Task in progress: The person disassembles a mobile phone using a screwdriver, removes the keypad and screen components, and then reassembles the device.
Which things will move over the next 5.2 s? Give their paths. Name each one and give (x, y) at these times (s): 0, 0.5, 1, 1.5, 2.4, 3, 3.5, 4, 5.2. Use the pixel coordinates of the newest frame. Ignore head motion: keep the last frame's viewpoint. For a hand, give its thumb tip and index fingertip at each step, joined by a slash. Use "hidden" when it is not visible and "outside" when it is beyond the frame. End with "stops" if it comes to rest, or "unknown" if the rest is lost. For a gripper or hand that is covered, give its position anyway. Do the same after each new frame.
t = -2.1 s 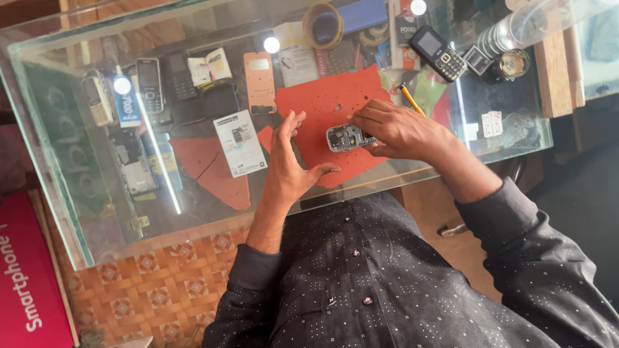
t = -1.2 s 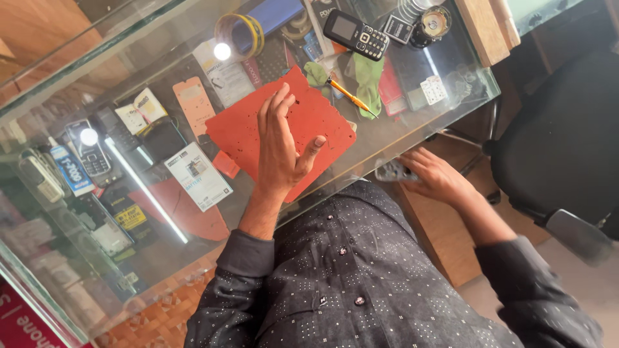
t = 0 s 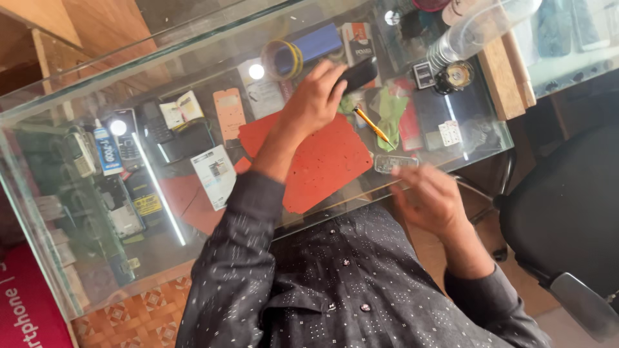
black keypad phone: (356, 75) (306, 152) (290, 154) (295, 152) (288, 159) (296, 145) (292, 146) (284, 151) (271, 160)
black phone back cover: hidden hidden hidden hidden (235, 153) (308, 86) stops
red phone battery: hidden hidden hidden hidden (295, 173) (300, 162) (303, 173) (345, 75) (311, 104)
left hand: (346, 88)/(347, 72) (311, 154)/(285, 115) (302, 158)/(275, 119) (316, 169)/(284, 130) (293, 176)/(269, 121) (261, 134)/(296, 114) (262, 132)/(290, 116) (260, 136)/(282, 118) (275, 144)/(277, 134)
right hand: (392, 183)/(394, 165) (310, 169)/(303, 137) (322, 173)/(300, 146) (325, 173)/(305, 146) (338, 154)/(325, 133) (309, 191)/(303, 144) (311, 181)/(318, 164) (345, 91)/(352, 66) (341, 118)/(322, 75)

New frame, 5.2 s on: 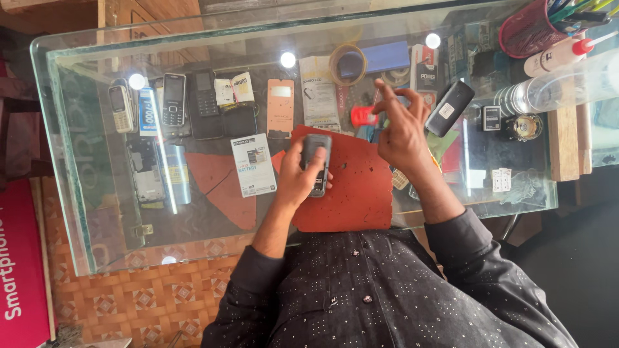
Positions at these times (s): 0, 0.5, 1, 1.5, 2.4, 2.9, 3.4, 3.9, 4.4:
black keypad phone: (316, 164) (317, 160) (335, 164) (344, 169) (340, 169) (336, 164) (377, 170) (342, 153) (355, 158)
red phone battery: (364, 116) (369, 123) (445, 117) (450, 114) stops
left hand: (323, 149)/(325, 140) (305, 147)/(303, 138) (326, 163)/(318, 138) (336, 163)/(331, 136) (328, 159)/(324, 136) (325, 156)/(319, 135) (389, 192)/(406, 175) (329, 162)/(312, 149) (348, 172)/(330, 160)
right hand: (391, 134)/(382, 90) (361, 127)/(366, 110) (429, 125)/(440, 101) (348, 202)/(347, 164) (348, 197)/(349, 164) (348, 195)/(349, 161) (384, 137)/(359, 142) (376, 152)/(375, 145) (374, 146)/(378, 138)

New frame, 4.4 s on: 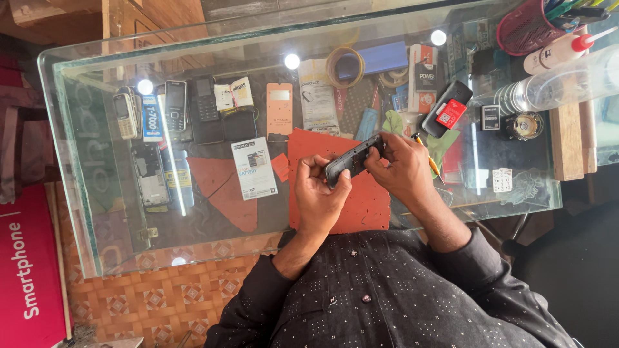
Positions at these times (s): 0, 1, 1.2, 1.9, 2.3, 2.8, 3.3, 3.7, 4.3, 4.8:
black keypad phone: (354, 160) (317, 148) (323, 158) (322, 157) (322, 157) (329, 167) (348, 168) (348, 167) (337, 167) (352, 144)
orange screwdriver: (431, 161) (431, 161) (431, 161) (431, 161) (431, 161) (431, 161) (429, 152) (408, 154) (409, 170) (433, 143)
red work mat: (340, 182) (340, 182) (340, 182) (340, 182) (340, 182) (340, 182) (340, 182) (340, 182) (340, 182) (358, 155)
left hand: (347, 174)/(329, 163) (309, 158)/(293, 150) (312, 161)/(301, 149) (313, 161)/(301, 148) (312, 161)/(301, 149) (323, 164)/(313, 155) (350, 188)/(357, 158) (353, 183)/(347, 162) (334, 193)/(308, 154) (352, 172)/(332, 138)
right hand: (373, 148)/(377, 140) (440, 101)/(434, 99) (551, 7)/(545, 7) unknown

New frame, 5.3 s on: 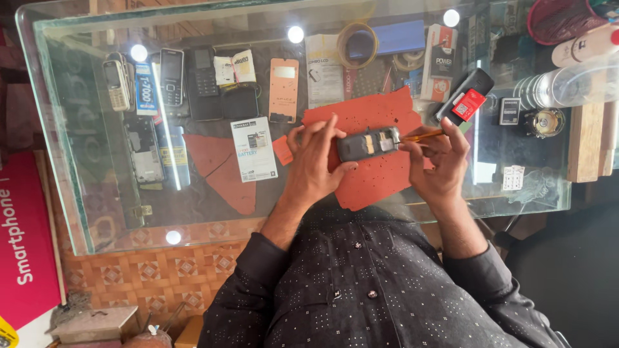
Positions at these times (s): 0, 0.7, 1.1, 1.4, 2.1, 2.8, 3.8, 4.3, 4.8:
orange screwdriver: (424, 136) (388, 164) (384, 161) (381, 156) (386, 152) (386, 155) (419, 136) (403, 138) (382, 130)
left hand: (358, 165)/(330, 114) (360, 164)/(337, 117) (361, 164)/(337, 118) (360, 162)/(337, 117) (360, 163)/(337, 117) (360, 163)/(338, 118) (376, 167)/(369, 138) (372, 159)/(370, 151) (360, 153)/(358, 151)
right hand: (411, 143)/(440, 122) (376, 163)/(390, 163) (375, 162)/(383, 158) (370, 156)/(384, 153) (371, 159)/(386, 146) (381, 157)/(395, 145) (406, 144)/(448, 117) (392, 145)/(432, 120) (377, 135)/(395, 121)

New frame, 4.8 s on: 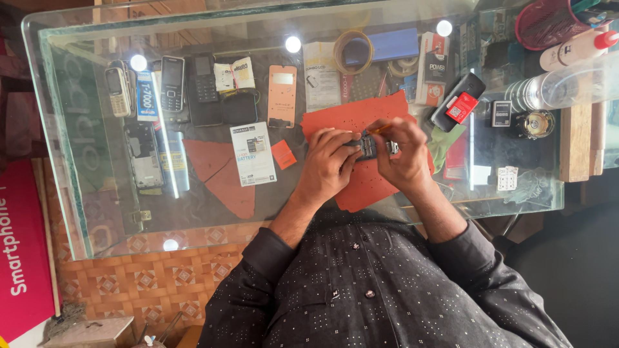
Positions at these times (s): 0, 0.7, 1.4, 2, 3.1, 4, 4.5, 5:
orange screwdriver: (379, 130) (366, 134) (371, 134) (374, 127) (388, 123) (420, 121) (413, 121) (400, 121)
right hand: (374, 135)/(392, 120) (368, 137)/(373, 125) (373, 134)/(376, 121) (372, 132)/(383, 113) (382, 131)/(399, 104) (409, 129)/(443, 115) (401, 129)/(426, 116) (396, 129)/(416, 115)

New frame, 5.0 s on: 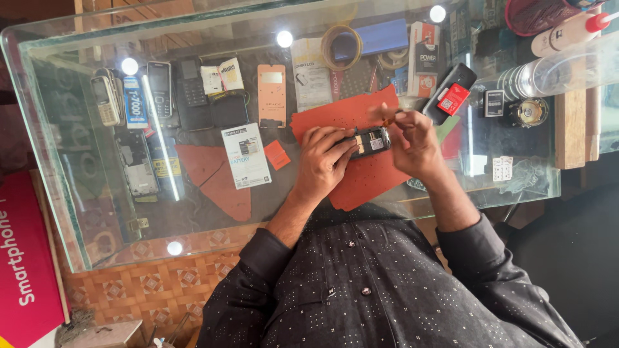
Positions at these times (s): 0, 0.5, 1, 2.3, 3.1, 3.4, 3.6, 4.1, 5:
black keypad phone: (368, 142) (368, 143) (368, 143) (376, 146) (380, 153) (382, 155) (382, 155) (383, 158) (375, 153)
orange screwdriver: (389, 121) (396, 119) (397, 118) (393, 151) (397, 147) (415, 143) (400, 150) (392, 148) (414, 133)
left hand: (353, 149)/(353, 143) (354, 149)/(353, 143) (353, 149)/(352, 143) (369, 139)/(369, 132) (369, 149)/(375, 141) (372, 156)/(376, 147) (374, 155)/(376, 147) (374, 157)/(373, 150) (373, 140)/(371, 136)
right hand: (386, 129)/(404, 114) (389, 124)/(409, 109) (388, 125)/(409, 105) (391, 137)/(387, 131) (396, 153)/(395, 134) (395, 152)/(397, 138) (395, 155)/(393, 144) (397, 150)/(395, 142) (404, 137)/(402, 130)

